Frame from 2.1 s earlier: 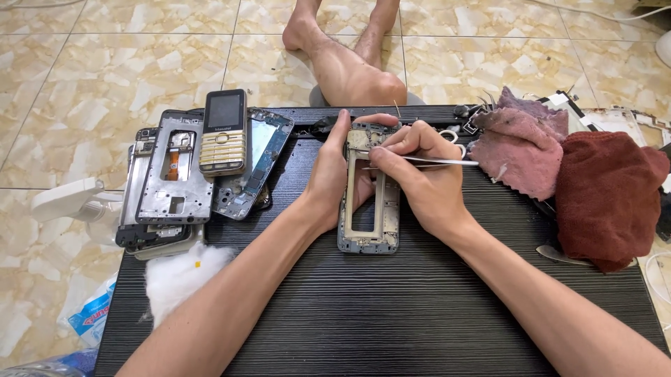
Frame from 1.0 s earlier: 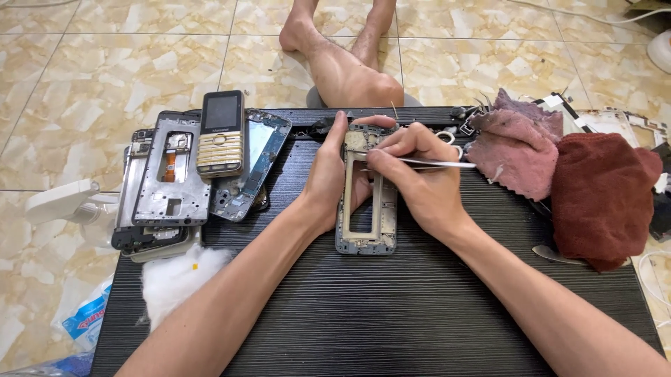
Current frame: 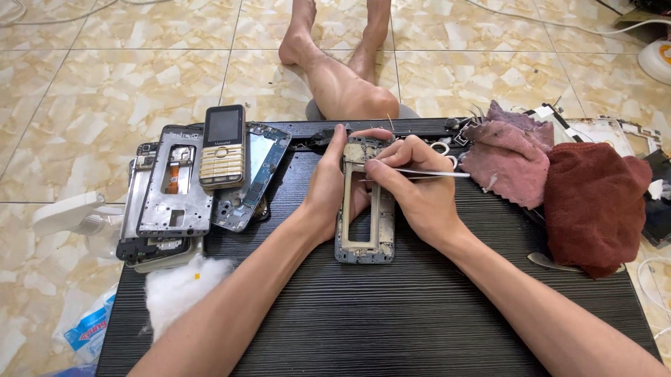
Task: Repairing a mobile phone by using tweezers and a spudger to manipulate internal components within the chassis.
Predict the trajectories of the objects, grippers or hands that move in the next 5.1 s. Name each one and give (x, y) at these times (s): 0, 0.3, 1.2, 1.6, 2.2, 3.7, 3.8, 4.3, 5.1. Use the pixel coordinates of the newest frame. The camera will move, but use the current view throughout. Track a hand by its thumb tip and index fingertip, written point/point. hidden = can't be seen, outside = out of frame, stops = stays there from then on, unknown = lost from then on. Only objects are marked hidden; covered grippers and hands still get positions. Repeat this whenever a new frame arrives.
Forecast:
right hand: (369, 165)/(386, 171) (361, 168)/(379, 171) (358, 167)/(375, 170) (351, 179)/(371, 180) (360, 179)/(378, 179) (359, 180)/(378, 180) (364, 169)/(381, 172) (360, 170)/(379, 172) (356, 171)/(374, 173)

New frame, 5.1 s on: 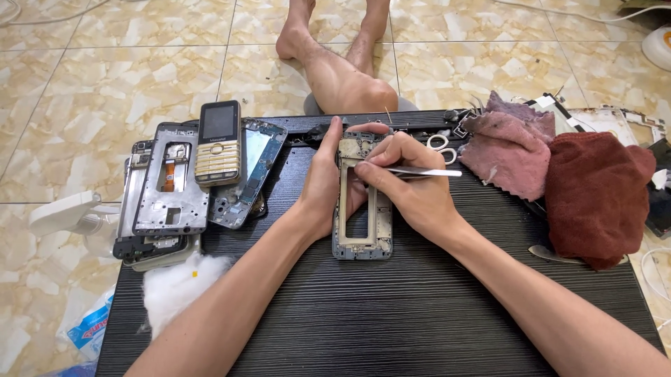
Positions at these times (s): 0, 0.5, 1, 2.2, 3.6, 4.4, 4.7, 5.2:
right hand: (351, 165)/(369, 167) (362, 162)/(378, 164) (352, 166)/(370, 166) (352, 167)/(369, 166) (364, 161)/(379, 162) (356, 168)/(373, 167) stops

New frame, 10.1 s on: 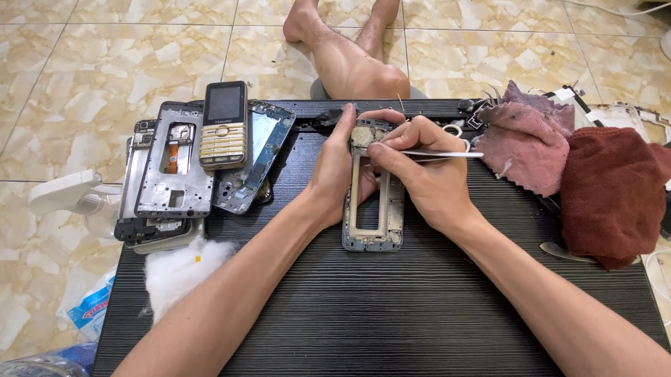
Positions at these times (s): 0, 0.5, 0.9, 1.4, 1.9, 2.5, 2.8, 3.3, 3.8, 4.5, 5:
gray phone midframe: (374, 185) (375, 186) (374, 186) (373, 187) (374, 186) (374, 186) (374, 186) (375, 187) (374, 187) (379, 182) (362, 159)
metal tweezers: (424, 154) (425, 154) (420, 156) (420, 153) (420, 155) (424, 152) (423, 150) (424, 155) (421, 156) (456, 162) (409, 180)
left hand: (347, 105)/(392, 116) (348, 108)/(392, 118) (347, 111)/(392, 121) (346, 110)/(390, 120) (348, 108)/(393, 118) (348, 109)/(393, 120) (348, 108)/(393, 119) (347, 107)/(396, 118) (347, 108)/(392, 118) (333, 103)/(375, 105) (333, 94)/(326, 119)
right hand: (361, 147)/(383, 150) (359, 147)/(381, 150) (357, 148)/(377, 152) (357, 148)/(380, 152) (358, 147)/(378, 152) (359, 146)/(381, 151) (360, 146)/(383, 151) (358, 150)/(381, 156) (361, 155)/(385, 160) (465, 102)/(456, 160) (364, 201)/(382, 195)

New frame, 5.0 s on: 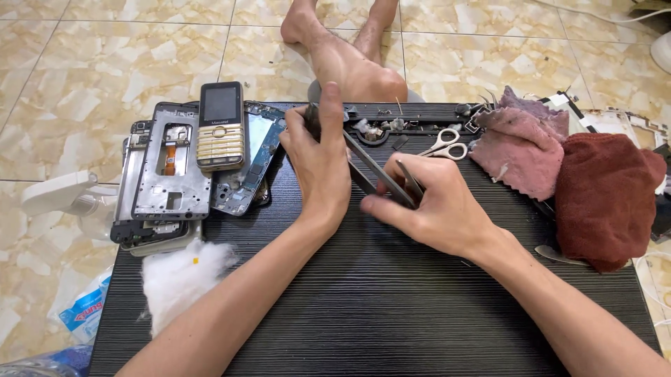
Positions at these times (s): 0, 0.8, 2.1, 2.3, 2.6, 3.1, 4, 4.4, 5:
gray phone midframe: (364, 159) (375, 104) (373, 170) (369, 175) (367, 175) (368, 180) stops
metal tweezers: (411, 180) (452, 108) (452, 157) (441, 143) (405, 161) (419, 157) (420, 158) (417, 163) (421, 159)
left hand: (337, 93)/(328, 118) (368, 132)/(378, 156) (322, 101)/(361, 88) (330, 101)/(373, 90) (342, 102)/(388, 95) (351, 103)/(401, 102) (358, 102)/(410, 112) (358, 103)/(411, 114) (363, 100)/(414, 112)
right hand: (365, 201)/(384, 195) (417, 74)/(415, 95) (451, 104)/(439, 163) (483, 94)/(422, 147) (387, 154)/(386, 154) (390, 160)/(404, 155) (392, 157)/(407, 158) (386, 169)/(399, 168) (392, 160)/(408, 162)

